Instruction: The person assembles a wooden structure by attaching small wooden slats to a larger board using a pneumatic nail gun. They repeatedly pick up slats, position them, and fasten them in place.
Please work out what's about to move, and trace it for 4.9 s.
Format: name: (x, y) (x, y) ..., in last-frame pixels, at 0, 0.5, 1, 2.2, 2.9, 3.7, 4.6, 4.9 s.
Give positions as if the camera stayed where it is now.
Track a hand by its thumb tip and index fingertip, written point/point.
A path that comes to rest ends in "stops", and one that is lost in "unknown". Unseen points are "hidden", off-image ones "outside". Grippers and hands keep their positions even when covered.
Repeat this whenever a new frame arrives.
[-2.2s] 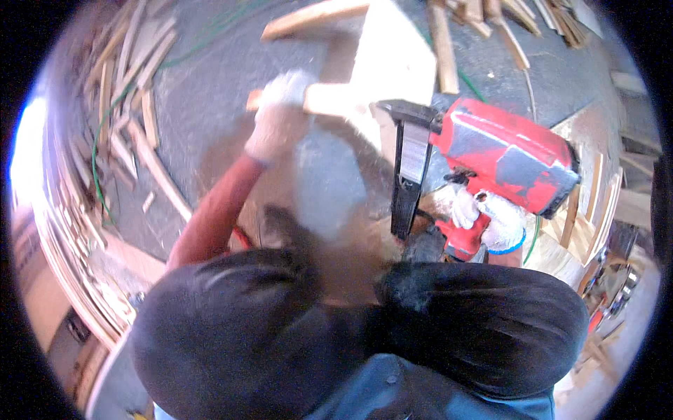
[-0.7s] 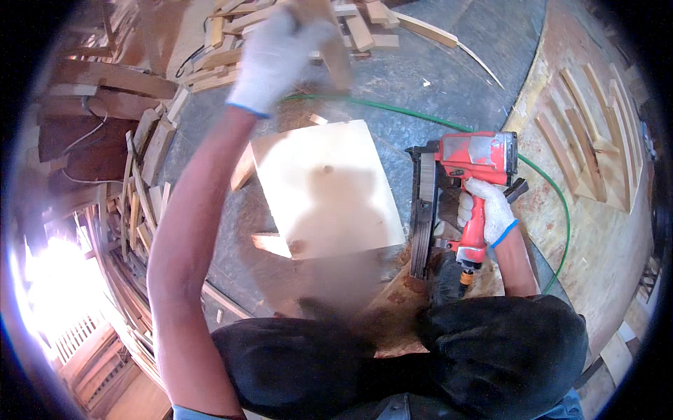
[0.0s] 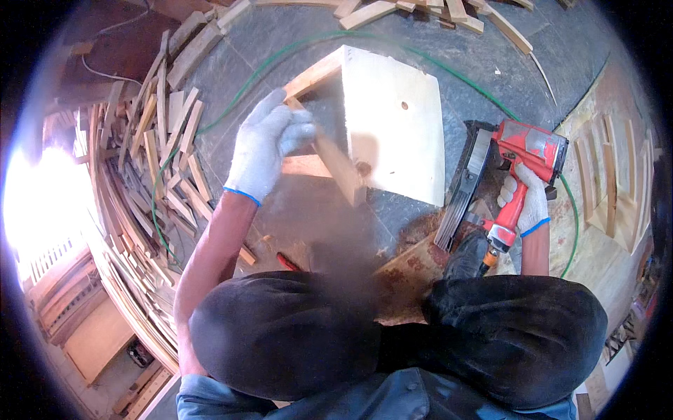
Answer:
red pneumatic nail gun: (510, 173) (509, 174) (509, 162) (472, 132) (458, 128) (457, 128) (465, 128) (461, 133)
short wooden slat: (326, 152) (328, 153) (316, 111) (331, 110) stops
left hand: (284, 109)/(292, 98) (314, 156)/(335, 124) (301, 132)/(303, 102) (319, 128)/(321, 99) (312, 131)/(319, 101) (315, 130)/(321, 100) (319, 126)/(319, 99) (310, 125)/(320, 99)
right hand: (519, 162)/(514, 168) (520, 163)/(515, 172) (525, 164)/(507, 156) (507, 153)/(479, 130) (496, 152)/(471, 126) (494, 152)/(468, 128) (493, 156)/(478, 150) (490, 158)/(474, 152)

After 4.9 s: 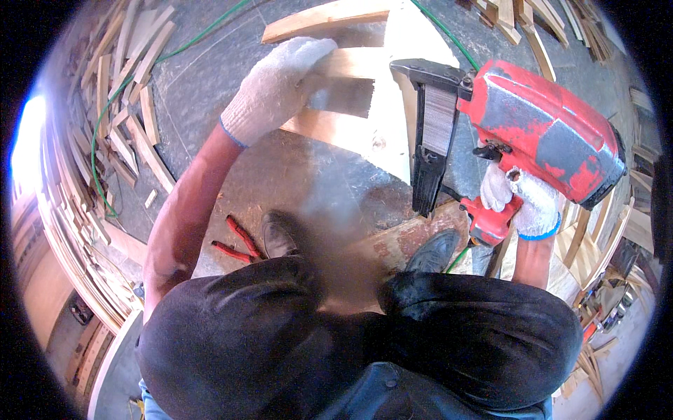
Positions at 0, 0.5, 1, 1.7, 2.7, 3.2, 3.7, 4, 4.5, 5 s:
red pneumatic nail gun: (510, 147) (509, 152) (510, 152) (504, 177) (497, 180) (497, 180) (497, 180) (497, 180) (500, 172) (512, 167)
square wooden board with slats: (397, 94) (397, 94) (403, 88) (428, 138) (385, 32) (425, 70) (426, 99) stops
short wooden slat: (334, 63) (336, 61) (332, 58) (299, 59) (311, 81) (333, 88) (328, 98) stops
curved wooden slat: hidden hidden hidden hidden (500, 12) (547, 70) (523, 36) outside outside outside
left hand: (305, 72)/(328, 45) (313, 72)/(329, 43) (316, 79)/(321, 39) (287, 37)/outside (371, 30)/(368, 14) (429, 26)/(427, 23) unknown
right hand: (513, 176)/(493, 162) (511, 181)/(501, 187) (517, 169)/(494, 148) (509, 176)/(500, 177) (505, 16)/(495, 23) (555, 138)/(537, 140) (562, 103)/(542, 117) (564, 108)/(538, 102) (497, 183)/(488, 179) (502, 167)/(496, 169)

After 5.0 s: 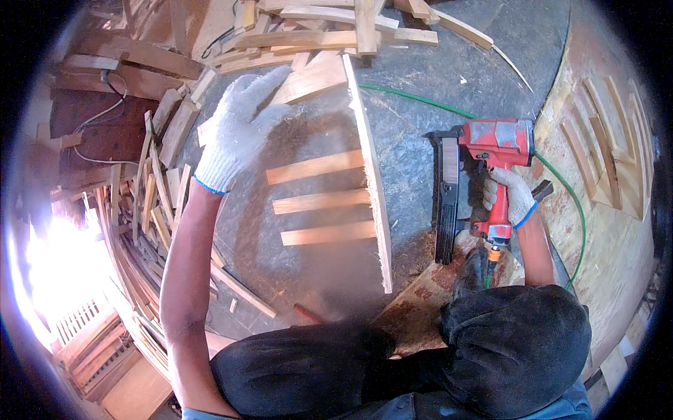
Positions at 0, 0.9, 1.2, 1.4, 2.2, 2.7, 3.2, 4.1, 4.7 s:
red pneumatic nail gun: (489, 168) (474, 111) (470, 110) (468, 110) (457, 117) (446, 109) (438, 106) (426, 116) (450, 138)
square wooden board with slats: (370, 170) (370, 170) (370, 170) (370, 170) (370, 170) (370, 170) (370, 170) (356, 178) (354, 159)
short wooden slat: (321, 201) (321, 201) (321, 201) (321, 201) (321, 201) (321, 201) (321, 201) (308, 203) (307, 192)
curved wooden slat: (273, 94) (276, 93) (277, 91) (277, 92) (270, 94) (267, 94) (268, 93) (261, 97) (250, 87)
left hand: (282, 109)/(280, 69) (279, 111)/(281, 72) (279, 109)/(283, 70) (282, 107)/(284, 69) (275, 108)/(278, 72) (268, 83)/(276, 59) (265, 86)/(277, 61) (267, 84)/(272, 65) (263, 66)/(261, 54)
right hand: (493, 168)/(489, 173) (498, 116)/(488, 123) (492, 116)/(462, 109) (490, 116)/(454, 113) (482, 121)/(438, 121) (480, 115)/(440, 116) (481, 114)/(438, 114) (475, 120)/(432, 124) (465, 145)/(450, 153)

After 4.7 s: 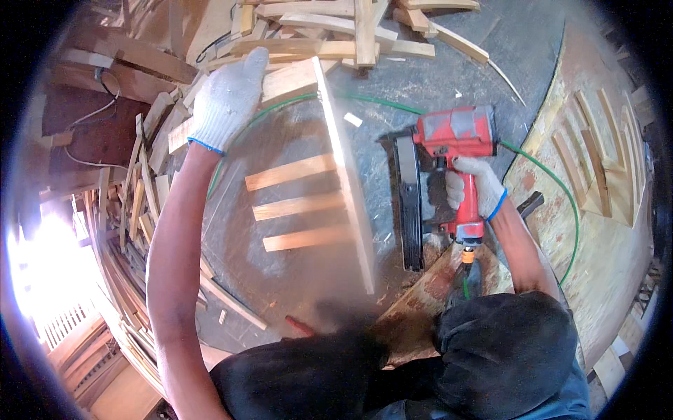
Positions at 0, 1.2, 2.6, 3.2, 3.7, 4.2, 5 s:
red pneumatic nail gun: (450, 157) (450, 170) (451, 164) (478, 217) (474, 244) (463, 243) (467, 242)
curved wooden slat: (244, 97) (247, 182) stops
curved wooden slat: hidden (394, 18) (285, 261) (290, 254) (296, 251) (281, 260) (287, 256)
left hand: (259, 76)/(257, 62) (284, 136)/(289, 119) (299, 276)/(288, 236) (309, 267)/(303, 226) (313, 265)/(302, 224) (306, 270)/(295, 229) (306, 269)/(295, 228)
right hand: (458, 160)/(443, 167) (445, 8)/(448, 15) (451, 167)/(450, 171) (494, 234)/(486, 239) (495, 262)/(487, 277) (489, 264)/(471, 271) (490, 265)/(455, 253)

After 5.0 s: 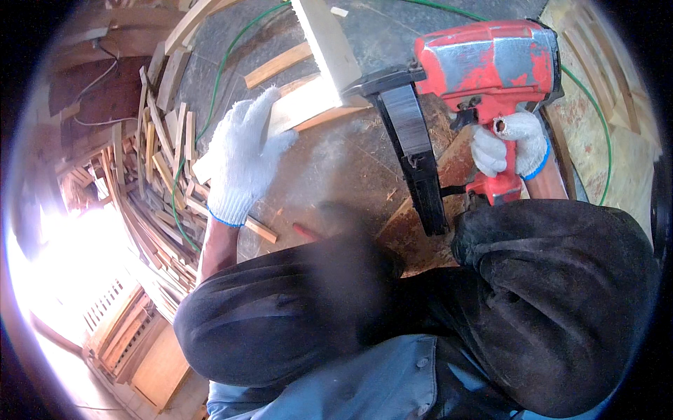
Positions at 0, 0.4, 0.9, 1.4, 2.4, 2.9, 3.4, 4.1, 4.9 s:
red pneumatic nail gun: (471, 101) (470, 101) (469, 101) (466, 98) (456, 94) (453, 90) (459, 100) (459, 104) (459, 94)
square wooden board with slats: (328, 47) (328, 47) (328, 47) (328, 47) (328, 47) (305, 42) (299, 92) (290, 83) (301, 42)
short wooden slat: (294, 85) (294, 85) (294, 85) (294, 85) (294, 85) (281, 100) (300, 190) (268, 160) (273, 127)
curved wooden slat: (198, 14) (198, 14) (198, 14) (198, 14) (198, 14) (191, 6) (214, 88) (222, 62) (236, 26)
curved wooden slat: (267, 121) (265, 120) (264, 124) (265, 126) (261, 133) (253, 140) (180, 88) (191, 69) (203, 26)
left hand: (289, 134)/(273, 91) (286, 133)/(271, 90) (287, 133)/(274, 89) (293, 135)/(266, 106) (290, 143)/(264, 116) (281, 143)/(263, 107) (192, 97)/(187, 73) (208, 71)/(205, 48) (221, 24)/(219, 11)
right hand: (503, 123)/(459, 114) (499, 118)/(461, 121) (496, 114)/(454, 117) (494, 109)/(465, 118) (482, 102)/(445, 112) (471, 103)/(448, 110) (467, 100)/(466, 110) (471, 98)/(464, 108) (473, 94)/(477, 102)

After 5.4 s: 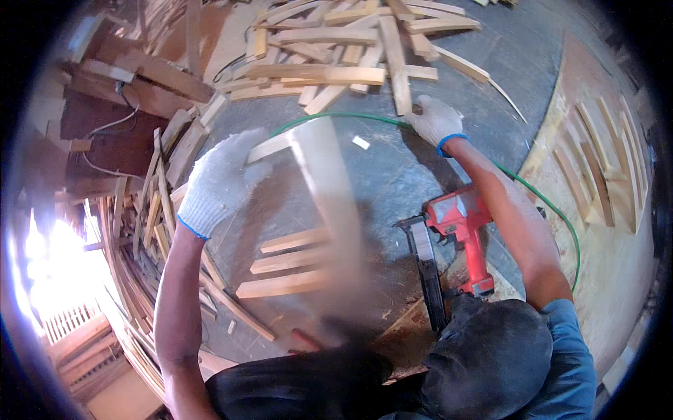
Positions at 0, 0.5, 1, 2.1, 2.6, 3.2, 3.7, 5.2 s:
red pneumatic nail gun: (454, 233) (454, 233) (454, 233) (454, 233) (454, 233) (454, 233) (453, 239) (428, 236)
yellowish wooden slat: (316, 73) (319, 84) (355, 73) (365, 88) stops
pale wooden slat: (395, 63) (395, 63) (395, 63) (387, 68) (386, 64) (268, 241) (258, 220) (268, 218)
left hand: (263, 168)/(259, 135) (267, 166)/(263, 137) (269, 160)/(263, 133) (256, 170)/(257, 124) (291, 190)/(313, 135) (284, 255)/(275, 204) (275, 231)/(266, 195) (278, 229)/(272, 196)
right hand: (405, 114)/(417, 107) (370, 98)/(378, 81) (405, 79)/(396, 93) (389, 100)/(404, 104) (408, 104)/(409, 102) (482, 208)/(489, 197) (463, 233)/(467, 227) (454, 217)/(431, 229)

